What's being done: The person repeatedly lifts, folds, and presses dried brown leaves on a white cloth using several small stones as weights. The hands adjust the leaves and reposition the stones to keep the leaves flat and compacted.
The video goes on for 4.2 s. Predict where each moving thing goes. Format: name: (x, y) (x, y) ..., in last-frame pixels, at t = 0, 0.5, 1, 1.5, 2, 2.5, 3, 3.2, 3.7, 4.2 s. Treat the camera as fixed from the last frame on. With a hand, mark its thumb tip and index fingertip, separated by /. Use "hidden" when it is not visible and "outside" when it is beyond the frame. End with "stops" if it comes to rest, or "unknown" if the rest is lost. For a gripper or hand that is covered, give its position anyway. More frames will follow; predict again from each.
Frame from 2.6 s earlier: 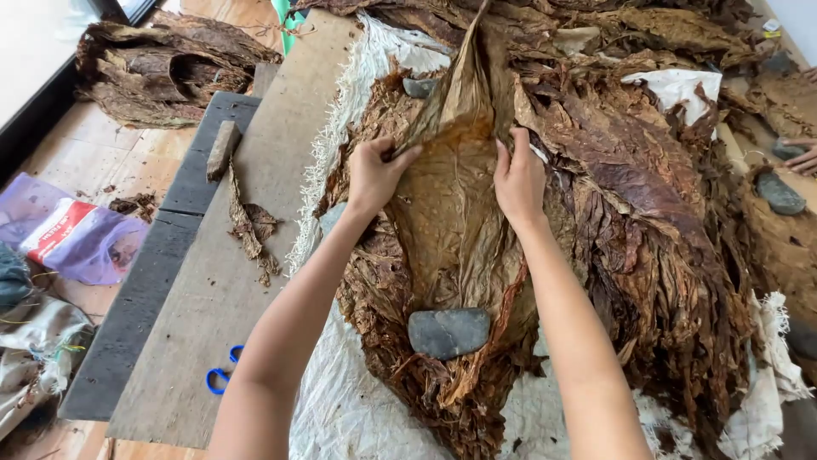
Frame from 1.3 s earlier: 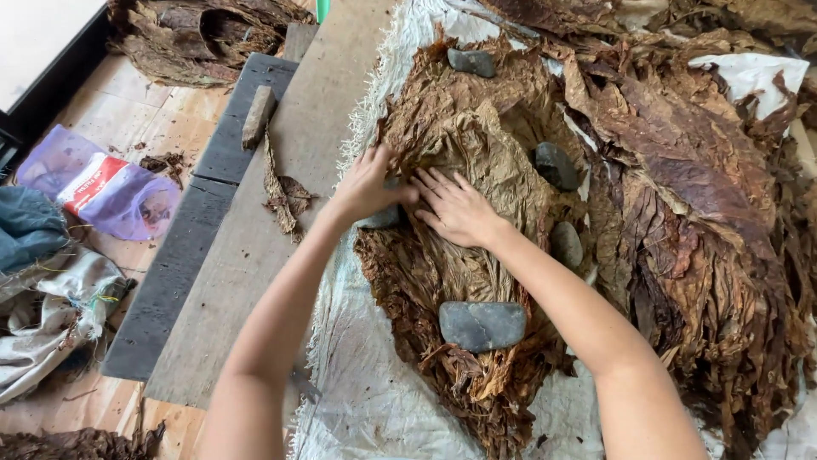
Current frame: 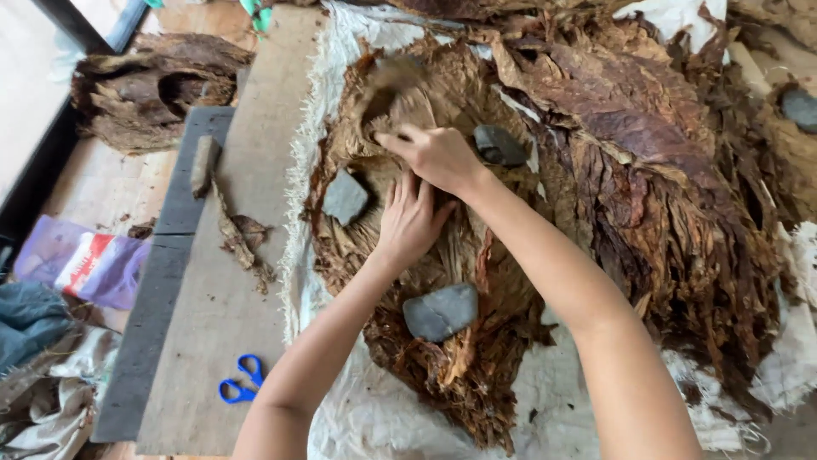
oval speckled stone: hidden hidden hidden (474, 203) (484, 225) (502, 262) stops
dark charcoal stone: (499, 144) (499, 144) (499, 144) (499, 144) (499, 144) (499, 144) (493, 122) (536, 132) (494, 206) (492, 211)
tan dried leaf: (415, 179) (419, 180) (432, 188) (439, 211) (427, 200) (423, 199) (432, 200) (433, 214) (423, 203) (420, 196)
left hand: (454, 203)/(434, 167) (563, 259)/(566, 258) (555, 284)/(554, 283) (479, 234)/(474, 186) (490, 263)/(491, 207) (532, 241)/(529, 205) (504, 175)/(508, 170) (510, 182)/(510, 175) (505, 96)/(488, 110) (381, 115)/(375, 122)
right hand: (400, 142)/(383, 140) (467, 141)/(465, 149) (532, 184)/(530, 186) (527, 188)/(521, 193) (520, 208)/(528, 214) (539, 197)/(529, 208) (485, 133)/(491, 111) (524, 125)/(540, 107) (474, 224)/(481, 185) (426, 100)/(431, 118)

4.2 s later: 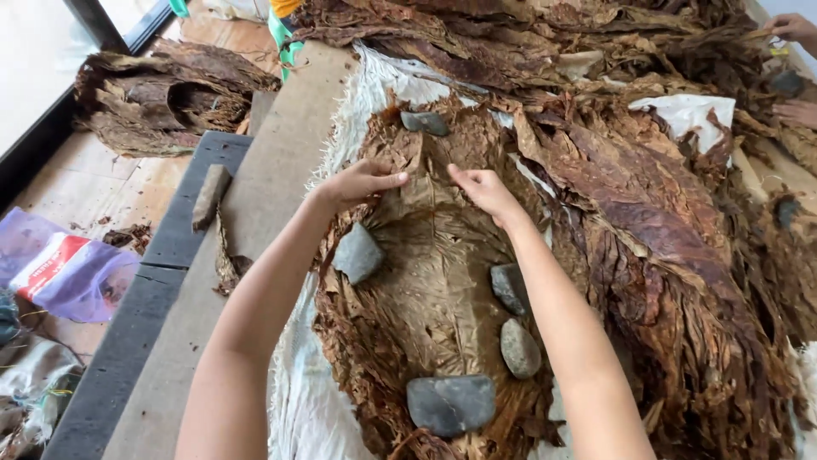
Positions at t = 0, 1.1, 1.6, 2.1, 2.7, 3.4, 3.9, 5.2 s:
blue-gray wedge-shaped stone: (424, 123) hidden hidden hidden hidden (436, 117) (436, 109) (430, 173)
tan dried leaf: (434, 262) (436, 236) (433, 242) (431, 234) (438, 246) (436, 243) (431, 241) (432, 231)
left hand: (408, 180)/(398, 182) (388, 119)/(376, 128) (414, 102)/(415, 121) (382, 87)/(377, 105) (413, 81)/(404, 67) (452, 131)/(421, 115) (433, 100)/(425, 95) (435, 200)/(429, 160)
right hand: (453, 169)/(454, 185) (493, 153)/(508, 155) (446, 103)/(469, 133) (462, 104)/(460, 111) (452, 140)/(455, 149) (439, 138)/(440, 136) (443, 140)/(448, 139) (423, 110)/(404, 103)

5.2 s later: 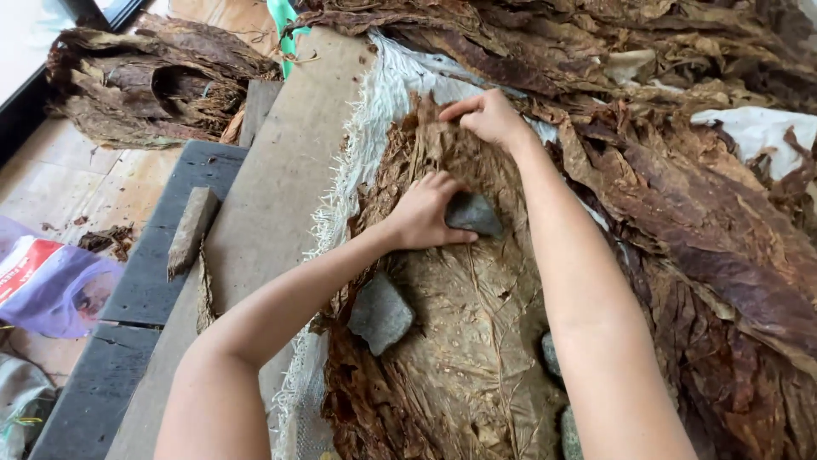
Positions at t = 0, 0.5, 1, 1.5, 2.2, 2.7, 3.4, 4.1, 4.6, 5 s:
dark charcoal stone: (551, 354) (551, 354) (551, 354) (551, 354) (613, 402) (569, 331) (560, 349) stops
blue-gray wedge-shaped stone: (474, 213) (431, 62) (448, 99) (440, 121) (418, 127) stops
tan dried leaf: (472, 281) (474, 272) (478, 291) (456, 302) (459, 294) (465, 305) stops
left hand: (475, 242)/(467, 189) (427, 81)/(430, 69) (453, 122)/(434, 74) (445, 130)/(426, 105) (581, 425)/(599, 381) (549, 346)/(565, 319) (482, 233)/(474, 198) (491, 255)/(468, 217) (506, 319)/(476, 257) (501, 353)/(474, 290)
right hand: (461, 127)/(437, 117) (488, 86)/(467, 45) (531, 176)/(525, 178) (500, 191)/(501, 194) (540, 234)/(540, 241) (610, 245)/(602, 247) (475, 222)/(489, 204) (471, 200)/(486, 178) (466, 256)/(470, 224) (481, 290)/(488, 247)

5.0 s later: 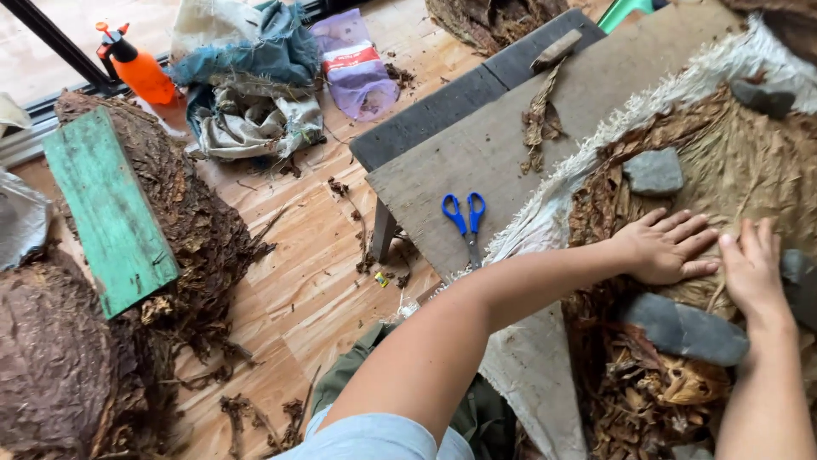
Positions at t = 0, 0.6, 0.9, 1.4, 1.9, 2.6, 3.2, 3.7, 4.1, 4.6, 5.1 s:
reddish-brown dried leaf: outside outside outside outside outside (745, 180) (752, 213) (770, 211) (763, 228) (776, 255) (772, 287)
left hand: (719, 270)/(718, 230) (695, 276)/(704, 242) (700, 282)/(711, 248) (712, 283)/(723, 248) (708, 274)/(719, 240) (769, 221)/(758, 209) (755, 246)/(764, 227) (714, 259)/(759, 246) (699, 234)/(705, 227) (687, 253)/(719, 272) (712, 277)/(735, 270)
right hand: (725, 234)/(747, 218) (687, 257)/(717, 237) outside outside outside (800, 201)/(807, 173) (802, 259)/outside (763, 271)/(775, 277) (790, 330)/(806, 301) (772, 342)/outside outside

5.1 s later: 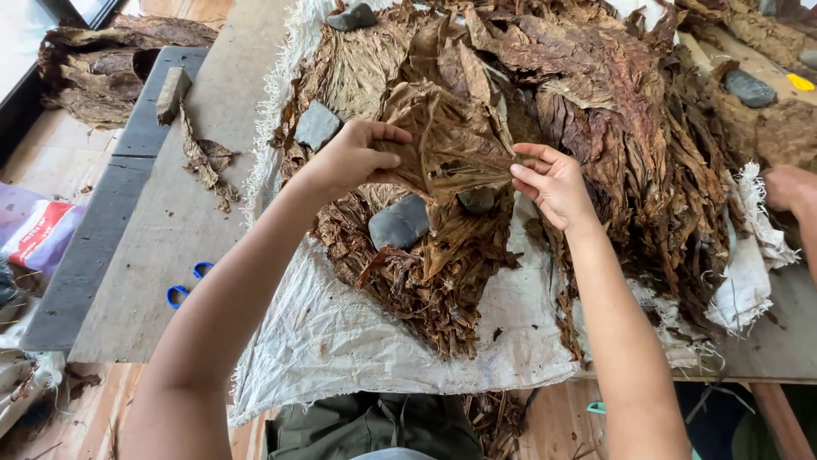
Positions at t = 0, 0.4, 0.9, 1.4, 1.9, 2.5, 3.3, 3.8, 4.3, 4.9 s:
large rectangular gray stone: (398, 222) (405, 222) (401, 211) (461, 137) (418, 206) (404, 219) (419, 222) stops
reddish-brown dried leaf: (453, 128) (401, 111) (377, 92) (415, 123) (409, 119) (388, 110) (401, 100) (405, 108) (412, 125) (395, 140)
left hand: (395, 163)/(405, 145) (390, 135)/(366, 109) (379, 177)/(348, 79) (438, 191)/(409, 145) (393, 218)/(385, 176) (341, 208)/(352, 185) (401, 77)/(391, 73) (346, 92)/(345, 89) (331, 109)/(343, 76) (345, 132)/(341, 99)
right hand: (512, 169)/(517, 147) (402, 236)/(415, 198) (395, 251)/(411, 196) (452, 158)/(456, 131) (404, 245)/(424, 196) (379, 239)/(389, 186) (391, 57)/(415, 19) (433, 83)/(443, 74) (456, 91)/(469, 97) (358, 155)/(369, 123)

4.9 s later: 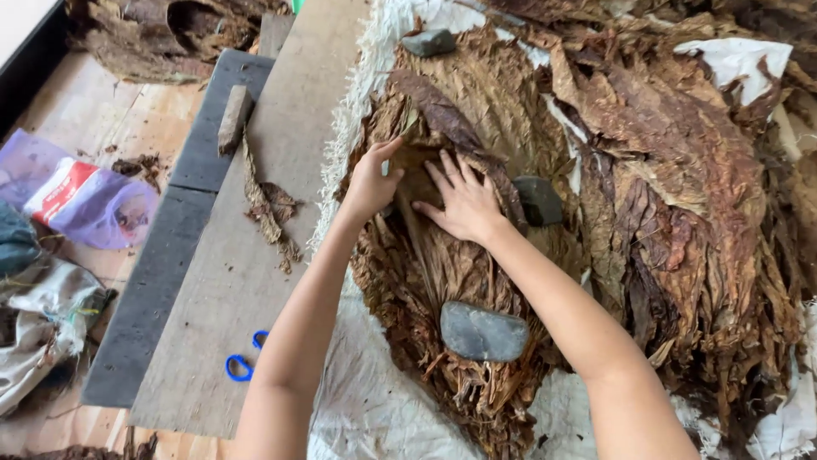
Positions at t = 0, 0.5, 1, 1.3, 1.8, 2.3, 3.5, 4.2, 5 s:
angular light gray stone: hidden (388, 180) (395, 113) (417, 173) (399, 179) stops
oval speckled stone: (538, 279) (538, 279) (538, 279) (538, 279) (538, 279) (538, 279) (507, 225) (559, 277) hidden
reddish-brown dried leaf: (453, 192) (455, 204) (458, 205) (446, 205) (449, 186) (475, 181) (468, 214) (475, 212) (479, 216)
left hand: (402, 174)/(404, 138) (450, 206)/(466, 186) (433, 189)/(432, 135) (395, 189)/(388, 133) (369, 196)/(383, 149) (503, 220)/(513, 200) (515, 254)/(502, 206) (550, 306)/(566, 258) (545, 212)/(531, 183)
right hand: (414, 205)/(427, 166) (383, 202)/(417, 175) (403, 144)/(400, 102) (425, 207)/(414, 147) (446, 160)/(461, 112) (555, 136)/(545, 128) (540, 231)/(550, 229) (552, 239)/(556, 237) (509, 244)/(516, 246)

